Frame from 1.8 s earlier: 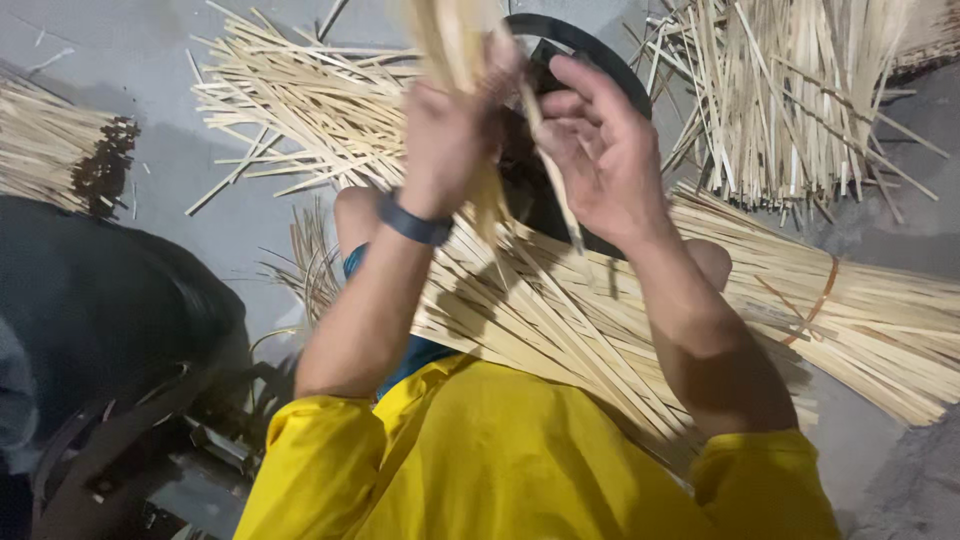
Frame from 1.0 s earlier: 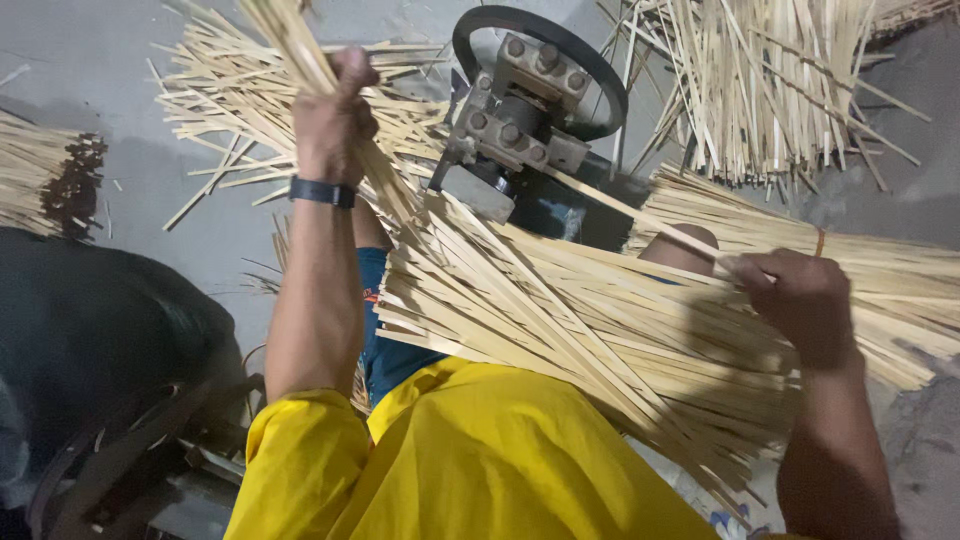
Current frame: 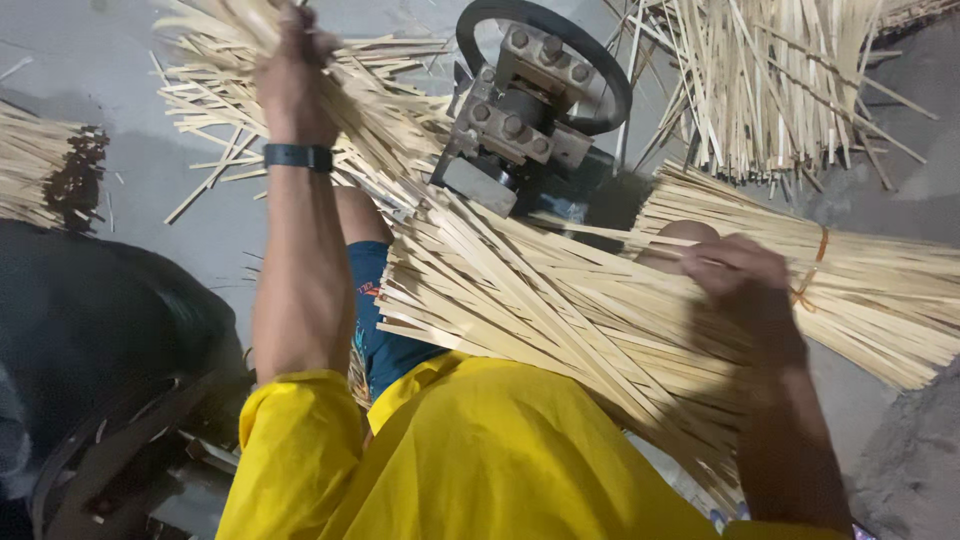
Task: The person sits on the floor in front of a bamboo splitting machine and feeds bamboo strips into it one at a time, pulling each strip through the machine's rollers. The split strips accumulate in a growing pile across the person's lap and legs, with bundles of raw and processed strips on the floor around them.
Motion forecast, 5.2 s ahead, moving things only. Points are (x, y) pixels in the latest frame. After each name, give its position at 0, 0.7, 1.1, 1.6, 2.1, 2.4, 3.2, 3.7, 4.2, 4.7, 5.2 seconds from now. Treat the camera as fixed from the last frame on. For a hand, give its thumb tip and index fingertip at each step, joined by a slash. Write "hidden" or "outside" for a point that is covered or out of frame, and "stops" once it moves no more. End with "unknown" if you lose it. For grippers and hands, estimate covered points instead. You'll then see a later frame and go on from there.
bunch of split bamboo strips: (307, 75) (365, 88) (366, 76) (333, 80) (341, 78) (255, 51) (514, 122) (241, 86) (341, 94) (206, 225) (299, 308)
bamboo strip: (645, 237) (577, 181) hidden hidden hidden hidden hidden hidden hidden hidden hidden
bamboo strip: hidden hidden (616, 240) (600, 194) (421, 81) (352, 75) hidden hidden hidden hidden hidden
bamboo strip: hidden hidden hidden hidden hidden hidden (618, 139) (673, 223) (600, 188) hidden hidden
left hand: (284, 3)/(310, 18) (402, 51)/(395, 61) (369, 18)/(391, 35) (357, 41)/(355, 52) (363, 29)/(363, 41) outside (578, 119)/(571, 118) (215, 17)/(240, 2) (364, 47)/(378, 84) (231, 202)/(240, 211) (330, 301)/(274, 324)
right hand: (686, 256)/(691, 263) (593, 203)/(600, 184) (639, 249)/(637, 244) (644, 222)/(643, 220) (590, 238)/(599, 222) (616, 253)/(616, 250) (668, 68)/(657, 68) (770, 270)/(786, 274) (630, 210)/(631, 206) (613, 253)/(613, 250) (693, 255)/(694, 246)

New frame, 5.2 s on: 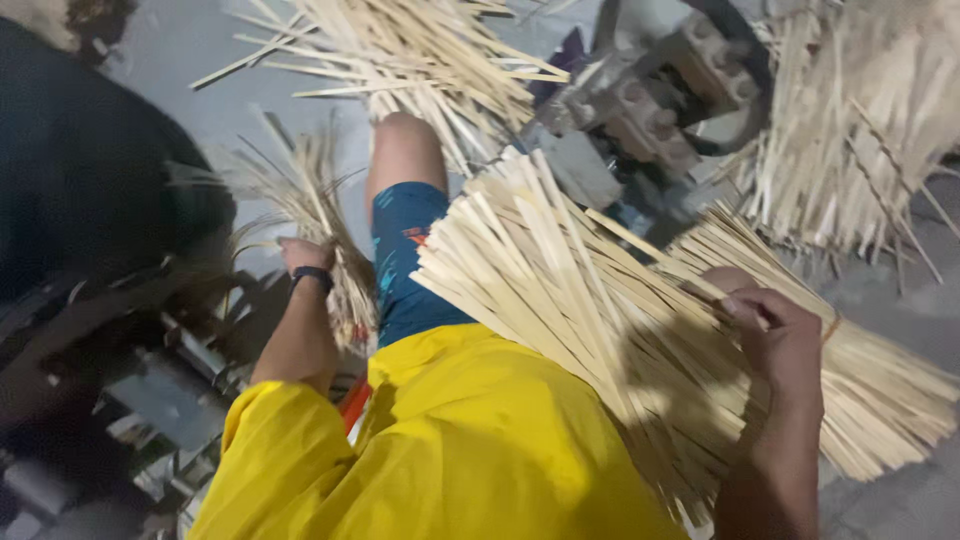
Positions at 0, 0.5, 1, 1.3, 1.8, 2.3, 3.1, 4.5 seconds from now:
bunch of split bamboo strips: (312, 225) (341, 178) stops
bamboo strip: (675, 267) (698, 234) (663, 196) hidden hidden hidden hidden hidden
bamboo strip: hidden hidden hidden hidden (682, 285) (663, 215) hidden hidden
left hand: (343, 228)/(277, 233) (371, 58)/(340, 39) (504, 33)/(501, 24) (492, 41)/(492, 35) (485, 32)/(486, 32) (536, 23)/(525, 15) (465, 8)/(467, 14) (491, 20)/(490, 30)
right hand: (724, 302)/(727, 293) (723, 260)/(722, 264) (656, 275)/(671, 261) (668, 290)/(670, 288) (751, 323)/(753, 329) (690, 251)/(691, 252) (750, 289)/(754, 290) (732, 284)/(735, 285)

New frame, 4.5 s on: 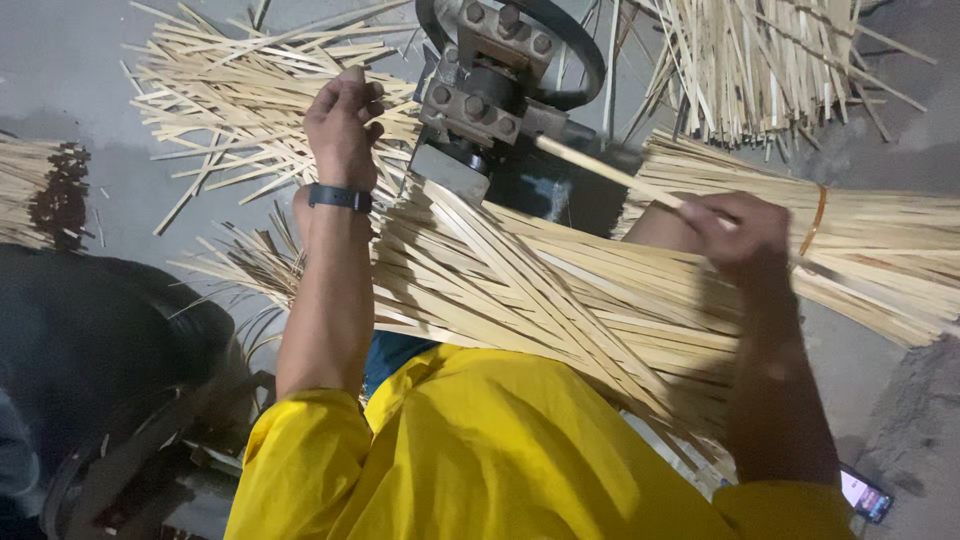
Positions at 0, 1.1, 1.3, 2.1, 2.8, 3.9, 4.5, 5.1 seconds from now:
small bunch of split bamboo strips: hidden hidden hidden hidden hidden (301, 64) (324, 102) (336, 82)
bamboo strip: hidden (606, 169) (572, 165) hidden hidden hidden hidden hidden
bamboo strip: hidden hidden hidden hidden (605, 172) (361, 95) hidden hidden
bamboo strip: hidden hidden hidden hidden hidden hidden (583, 166) (394, 72)
left hand: (353, 71)/(359, 79) (359, 65)/(366, 71) (377, 56)/(385, 59) outside (357, 23)/(349, 13) (259, 8)/(291, 18) (288, 37)/(312, 37) (335, 33)/(355, 37)
right hand: (679, 208)/(683, 208) (656, 184)/(650, 187) (594, 176)/(592, 172) (616, 152)/(621, 126) (650, 192)/(664, 195) (578, 273)/(573, 263) (613, 179)/(615, 176) (583, 236)/(586, 226)

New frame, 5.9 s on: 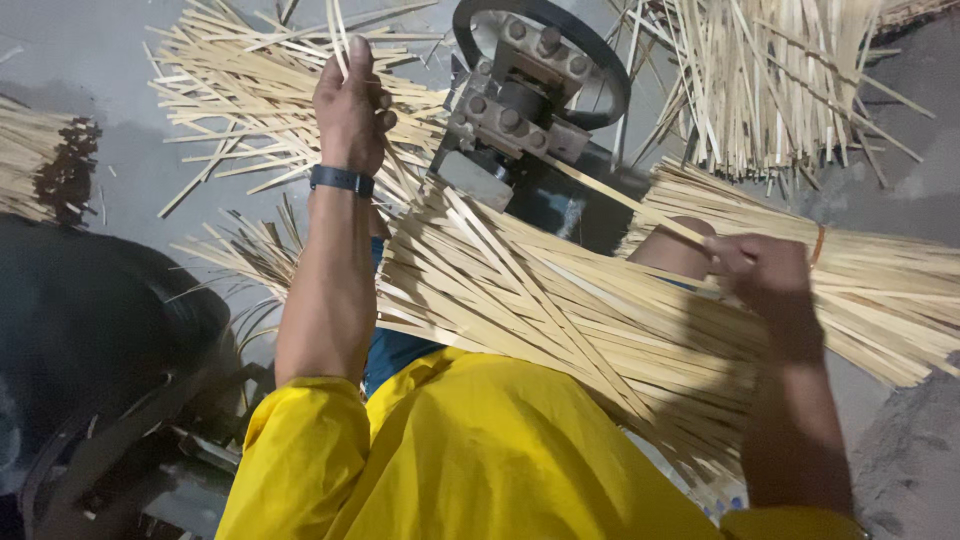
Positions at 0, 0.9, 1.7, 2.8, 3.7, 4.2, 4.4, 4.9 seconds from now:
small bunch of split bamboo strips: (357, 98) (287, 39) (393, 63) (375, 95) (385, 97) (368, 84) (370, 86) (359, 94)
bamboo strip: (645, 210) (405, 28) hidden hidden hidden hidden hidden hidden
left hand: (359, 42)/(368, 61) outside outside (389, 48)/(400, 64) (413, 54)/(409, 56) (367, 36)/(393, 46) (367, 37)/(392, 48) (380, 51)/(381, 58)
right hand: (709, 246)/(710, 248) (621, 196)/(624, 177) (816, 157)/(805, 184) (600, 252)/(601, 244) (635, 215)/(639, 210) (611, 271)/(615, 247) (619, 273)/(616, 264) (729, 244)/(726, 242)

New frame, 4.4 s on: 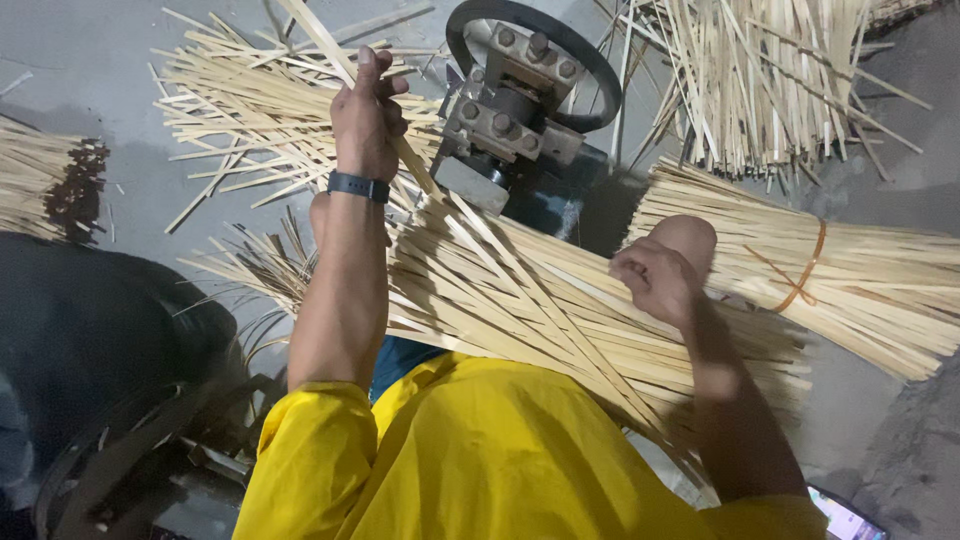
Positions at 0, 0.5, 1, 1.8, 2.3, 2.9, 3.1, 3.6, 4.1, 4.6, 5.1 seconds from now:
small bunch of split bamboo strips: (367, 98) (357, 106) (375, 100) (540, 95) (298, 70) (380, 102) (373, 76) (294, 47) (317, 70) (358, 82) (311, 57)
bamboo strip: hidden (650, 205) (593, 189) hidden hidden hidden hidden hidden hidden hidden hidden
bamboo strip: hidden hidden hidden hidden (653, 187) (592, 187) hidden hidden hidden hidden hidden
bamboo strip: hidden hidden hidden hidden hidden hidden hidden hidden (631, 203) (582, 186) (405, 72)
left hand: (363, 51)/(388, 61) (376, 63)/(378, 70) (399, 63)/(407, 72) (550, 86)/(558, 101) (288, 1)/(338, 8) (409, 68)/(418, 79) (398, 52)/(410, 68) (318, 26)/(342, 25) (323, 42)/(357, 63) (400, 67)/(406, 82) (329, 6)/(351, 31)
right hand: (619, 273)/(617, 265) (728, 241)/(725, 239) (644, 211)/(646, 209) (605, 56)/(607, 18) (748, 222)/(749, 236) (631, 218)/(641, 212) (602, 250)/(604, 233) (615, 248)/(618, 235) (696, 233)/(699, 228) (618, 213)/(625, 205) (611, 249)/(611, 243)

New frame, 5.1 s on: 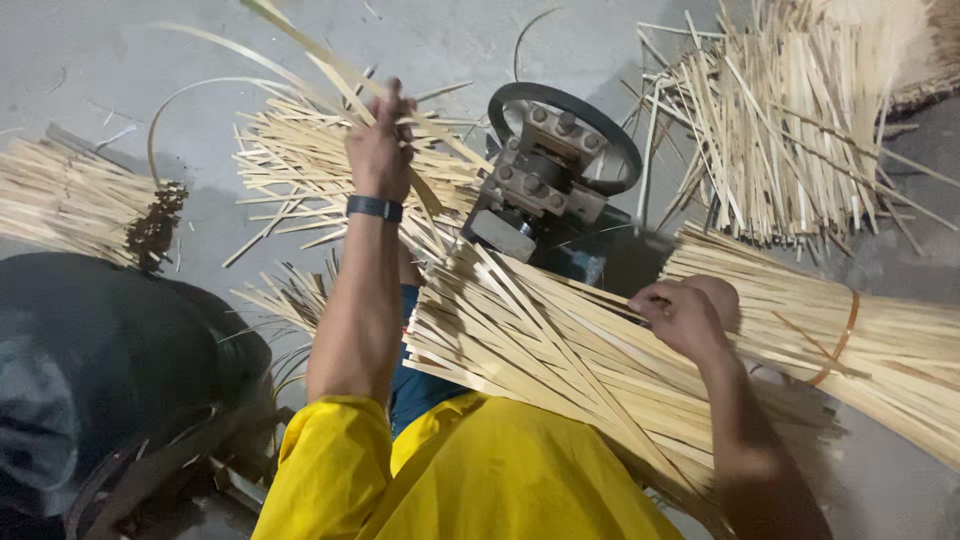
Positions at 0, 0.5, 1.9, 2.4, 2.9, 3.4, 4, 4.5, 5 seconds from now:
small bunch of split bamboo strips: (372, 123) (422, 134) (268, 240) (376, 249) (360, 206) (421, 161) (380, 141) (359, 156) (349, 170)
bamboo strip: hidden hidden hidden (601, 288) (650, 259) (615, 244) (452, 147) hidden hidden
left hand: (392, 84)/(408, 103) (455, 105)/(482, 113) (267, 213)/(300, 233) (347, 212)/(377, 210) (376, 174)/(391, 177) (460, 142)/(460, 155) (386, 103)/(407, 111) (358, 131)/(381, 143) (353, 141)/(365, 154)
right hand: (635, 307)/(636, 301) (609, 212)/(609, 184) (705, 265)/(726, 249) (667, 308)/(663, 303) (708, 293)/(718, 279) (648, 278)/(658, 261) (670, 304)/(667, 302) (834, 287)/(824, 282) unknown

